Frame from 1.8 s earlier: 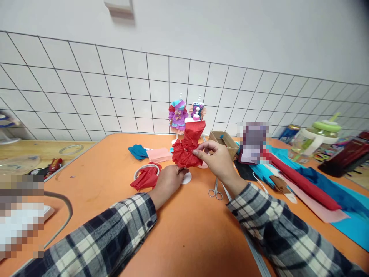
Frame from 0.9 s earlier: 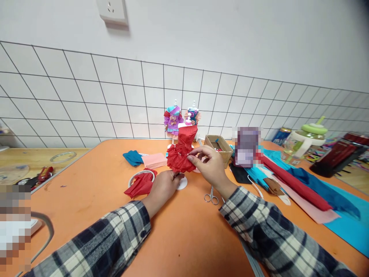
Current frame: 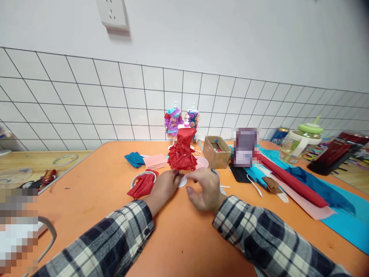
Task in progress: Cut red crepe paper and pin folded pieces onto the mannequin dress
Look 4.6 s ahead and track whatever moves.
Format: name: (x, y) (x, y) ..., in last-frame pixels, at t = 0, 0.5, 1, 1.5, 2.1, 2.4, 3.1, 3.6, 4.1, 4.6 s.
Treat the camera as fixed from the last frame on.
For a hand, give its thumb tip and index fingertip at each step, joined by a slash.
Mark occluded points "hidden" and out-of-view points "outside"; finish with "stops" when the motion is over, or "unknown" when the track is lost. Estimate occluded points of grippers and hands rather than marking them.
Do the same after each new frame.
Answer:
small red crepe paper square: hidden hidden (158, 187) (161, 194) (176, 203) (175, 204) (170, 206) hidden hidden hidden
left hand: (181, 175)/(181, 177) (174, 183)/(176, 174) (144, 194)/(145, 181) (139, 189)/(144, 184) (174, 215)/(176, 213) (169, 211)/(172, 205) (166, 211)/(173, 205) (176, 221)/(180, 229) (184, 205)/(190, 206) (181, 206)/(186, 208)
right hand: (189, 186)/(184, 180) (188, 197)/(186, 195) (185, 199)/(182, 197) (170, 213)/(171, 205) (182, 218)/(181, 215) (193, 207)/(188, 201) (229, 185)/(230, 186) (209, 185)/(208, 185) (190, 203)/(189, 202) (191, 203)/(190, 204)

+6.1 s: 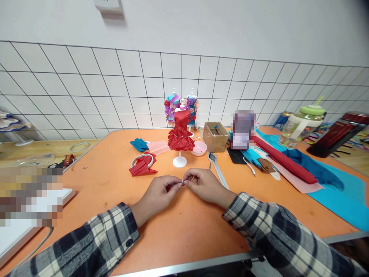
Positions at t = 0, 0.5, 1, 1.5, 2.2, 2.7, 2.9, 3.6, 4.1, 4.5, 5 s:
left hand: (181, 185)/(184, 188) (177, 189)/(180, 192) (181, 186)/(182, 191) (179, 188)/(179, 192) (177, 187)/(179, 190) (179, 188)/(181, 191) (179, 190)/(181, 193) (183, 182)/(181, 186) (181, 183)/(181, 191) (178, 186)/(176, 194) (177, 182)/(173, 189)

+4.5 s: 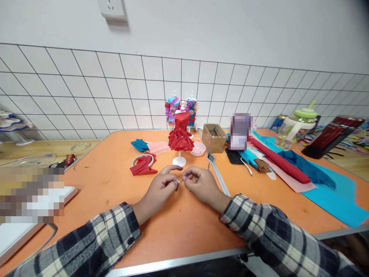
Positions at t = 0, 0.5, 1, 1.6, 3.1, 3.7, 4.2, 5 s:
left hand: (178, 184)/(176, 192) (176, 180)/(172, 187) (175, 180)/(171, 188) (170, 174)/(166, 182) (175, 176)/(180, 174) (176, 179)/(182, 178) (176, 180)/(181, 171) (182, 187)/(181, 164)
right hand: (184, 181)/(182, 181) (185, 180)/(185, 179) (182, 182)/(178, 171) (190, 175)/(188, 176) (207, 166)/(206, 167) (206, 171)/(211, 173) (207, 169)/(208, 169) (184, 185)/(178, 185)

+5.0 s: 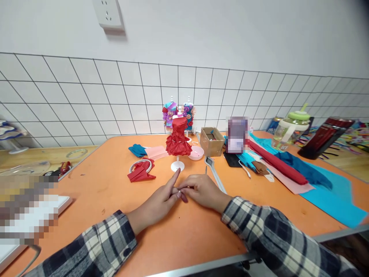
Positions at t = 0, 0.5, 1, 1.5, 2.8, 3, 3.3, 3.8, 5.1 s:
small red crepe paper square: hidden (169, 183) (172, 187) (176, 190) (176, 189) (175, 189) (176, 186) (176, 186) (179, 187)
thin white tape strip: (179, 191) (216, 135) hidden hidden hidden hidden hidden hidden hidden
left hand: (181, 193)/(179, 169) (172, 187)/(178, 174) (179, 187)/(176, 170) (181, 194)/(178, 171) (174, 192)/(177, 182) (173, 189)/(175, 181) (175, 199)/(179, 201) (175, 196)/(179, 203) (177, 195)/(179, 199)
right hand: (182, 190)/(177, 191) (221, 136)/(218, 130) (184, 181)/(183, 172) (185, 183)/(182, 184) (184, 198)/(182, 198) (183, 196)/(181, 195) (182, 199)/(181, 198) (182, 197)/(182, 197) (184, 194)/(184, 197)

